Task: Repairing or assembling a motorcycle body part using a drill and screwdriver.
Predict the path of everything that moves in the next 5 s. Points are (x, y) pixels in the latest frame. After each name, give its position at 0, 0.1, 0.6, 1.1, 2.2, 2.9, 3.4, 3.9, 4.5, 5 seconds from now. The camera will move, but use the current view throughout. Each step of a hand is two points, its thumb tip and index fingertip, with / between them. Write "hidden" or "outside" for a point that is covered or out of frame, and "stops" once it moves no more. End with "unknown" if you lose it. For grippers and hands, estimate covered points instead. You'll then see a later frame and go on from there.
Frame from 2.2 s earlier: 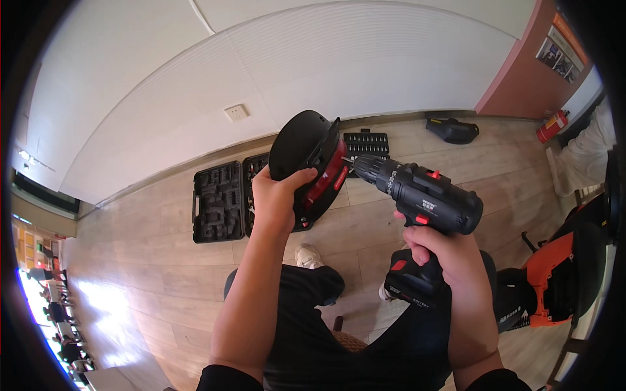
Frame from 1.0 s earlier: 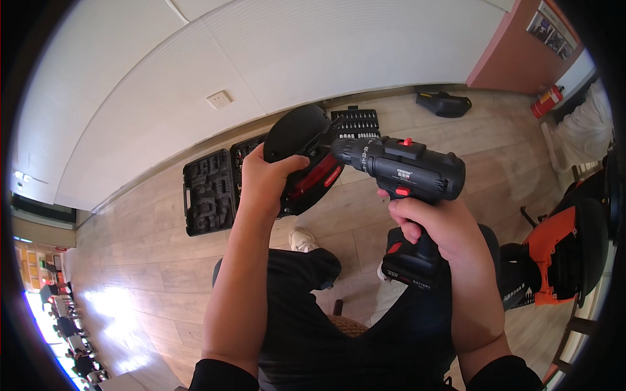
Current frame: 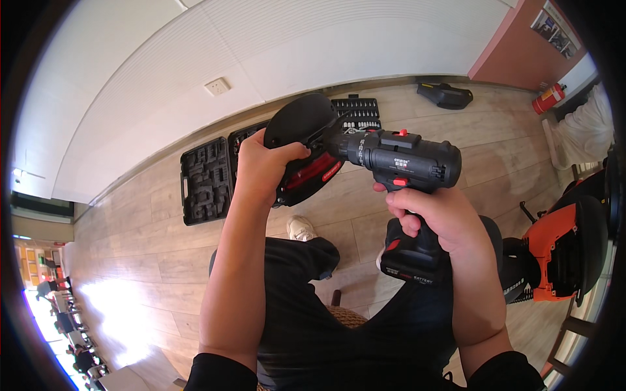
black cordless drill: (405, 171) (403, 171) (400, 178) (398, 184) (399, 188) (399, 188) (406, 187) (409, 191) (405, 191) (427, 182)
black motorcycle tail panel with red light: (304, 150) (304, 150) (304, 154) (304, 158) (305, 163) (304, 163) (306, 162) (302, 164) stops
left hand: (304, 151)/(298, 135) (303, 151)/(297, 136) (303, 155)/(298, 141) (301, 161)/(298, 146) (302, 161)/(300, 149) (302, 160)/(300, 144) (306, 164)/(305, 137) (304, 168)/(302, 128) (302, 164)/(298, 129) (298, 161)/(293, 128)
right hand: (391, 197)/(383, 191) (388, 197)/(382, 193) (391, 204)/(385, 194) (390, 210)/(390, 205) (389, 214)/(381, 201) (389, 214)/(382, 199) (394, 213)/(393, 203) (395, 215)/(393, 207) (393, 216)/(388, 208) (423, 213)/(409, 191)

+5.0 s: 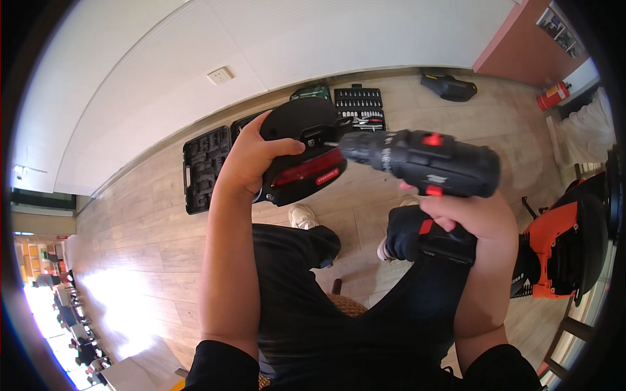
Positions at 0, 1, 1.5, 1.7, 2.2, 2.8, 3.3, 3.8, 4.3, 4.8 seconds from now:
black cordless drill: (433, 171) (459, 124) (434, 102) (435, 120) (439, 175) (434, 173) (425, 167) stops
black motorcycle tail panel with red light: (304, 152) (347, 156) (346, 144) (356, 145) (322, 141) (337, 159) (368, 157) (380, 154) (377, 160) (372, 161)
left hand: (304, 149)/(300, 117) (284, 165)/(309, 133) (279, 146)/(310, 120) (280, 143)/(304, 109) (292, 136)/(306, 125) (323, 165)/(324, 149) (356, 167)/(360, 159) (350, 167)/(357, 158) (365, 181)/(370, 166) (360, 180)/(364, 168)
right hand: (427, 203)/(414, 181) (417, 138)/(431, 130) (420, 118)/(429, 111) (427, 133)/(431, 120) (431, 186)/(443, 174) (427, 184)/(441, 171) (375, 143)/(351, 148) (368, 136)/(346, 135) (361, 141)/(348, 135) (370, 134)/(350, 139)

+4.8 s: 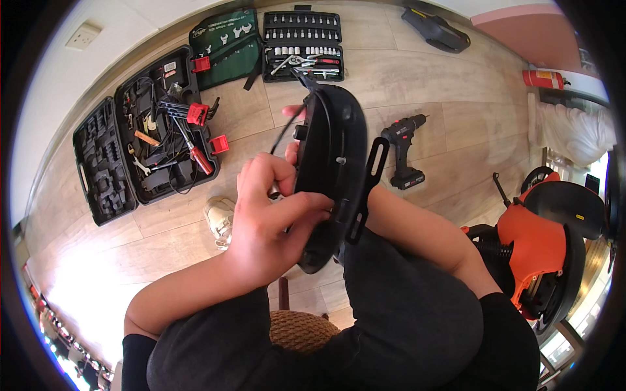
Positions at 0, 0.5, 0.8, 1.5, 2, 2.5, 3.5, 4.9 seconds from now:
black motorcycle tail panel with red light: (333, 174) (290, 163) (287, 177) (289, 171) (290, 176) (278, 179) (284, 189) (341, 173)
left hand: (311, 219)/(319, 203) (298, 206)/(302, 182) (293, 191)/(299, 167) (307, 212)/(313, 185) (307, 216)/(313, 195) (299, 212)/(308, 192) (294, 219)/(301, 191) (263, 176)/(261, 166)
right hand: (327, 108)/(286, 114) (325, 99)/(293, 107) (318, 185)/(306, 136) (311, 195)/(306, 143) (310, 199)/(307, 130) (297, 190)/(296, 141) (303, 196)/(292, 152) (358, 175)/(330, 178)

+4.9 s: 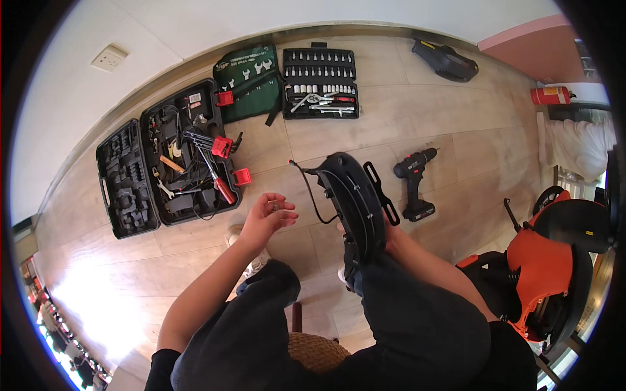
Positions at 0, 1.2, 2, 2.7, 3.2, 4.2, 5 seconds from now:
black motorcycle tail panel with red light: (356, 207) (375, 203) (349, 200) (352, 203) (334, 187) (324, 192) (318, 194)
small silver socket: (275, 205) (308, 221) (273, 217) stops
left hand: (283, 208)/(282, 198) (309, 227)/(308, 214) (276, 222)/(275, 217) (272, 223)/(270, 218) (277, 222)/(269, 216) (279, 223)/(280, 212) (269, 220)/(277, 216)
right hand: (372, 210)/(345, 212) (364, 197)/(349, 212) (360, 201)/(331, 210) (363, 201)/(333, 211) (338, 191)/(315, 200) (330, 196)/(308, 204) (328, 196)/(310, 212)

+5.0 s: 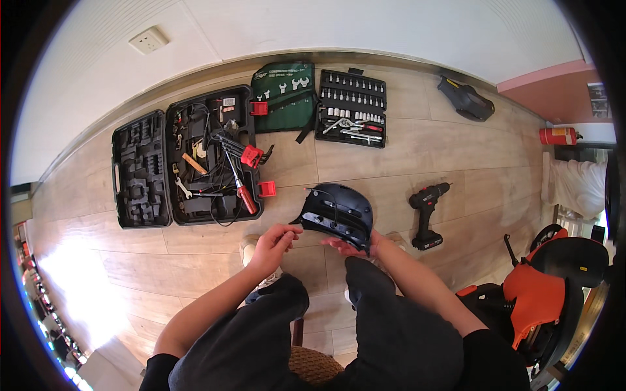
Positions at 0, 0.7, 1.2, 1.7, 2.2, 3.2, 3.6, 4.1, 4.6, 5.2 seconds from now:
small silver socket: (296, 232) (258, 248) (232, 259) (243, 248) (256, 250) (317, 263) (324, 252) (361, 218) (353, 213) hidden
left hand: (291, 234)/(299, 231) (268, 240)/(272, 239) (236, 261)/(238, 255) (245, 252)/(246, 242) (259, 252)/(260, 248) (310, 265)/(312, 264) (314, 258)/(316, 260) (286, 247)/(290, 250) stops
right hand: (346, 218)/(327, 231) (373, 223)/(366, 225) (416, 301)/(397, 292) (422, 381)/(418, 318) (430, 344)/(409, 335) (343, 286)/(332, 266) (324, 259)/(325, 249) (362, 224)/(360, 215) (354, 215)/(354, 209) (354, 206)/(367, 186)

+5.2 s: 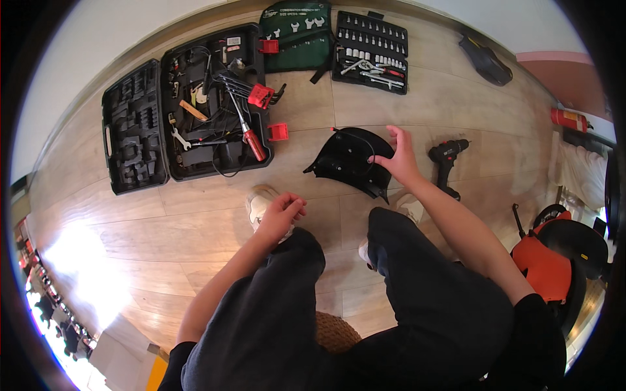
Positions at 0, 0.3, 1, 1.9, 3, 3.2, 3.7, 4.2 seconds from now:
black motorcycle tail panel with red light: (352, 160) (351, 162) (327, 181) (324, 139) (200, 236) (219, 235) (252, 232) (259, 238)
red-handled screwdriver: (246, 129) (246, 129) (246, 129) (246, 129) (246, 129) (245, 125) (253, 129) (392, 209)
left hand: (299, 200)/(303, 204) (302, 199)/(306, 203) (360, 220)/(354, 189) (353, 176)/(358, 149) (177, 249)/(173, 223) (200, 250)/(198, 223) (214, 242)/(226, 224) (241, 227)/(251, 205)
right hand: (370, 155)/(385, 133) (366, 161)/(375, 145) (346, 184)/(353, 177) (355, 147)/(355, 155) (250, 150)/(256, 127) (257, 148)/(254, 118) (268, 141)/(274, 131) (451, 220)/(438, 183)

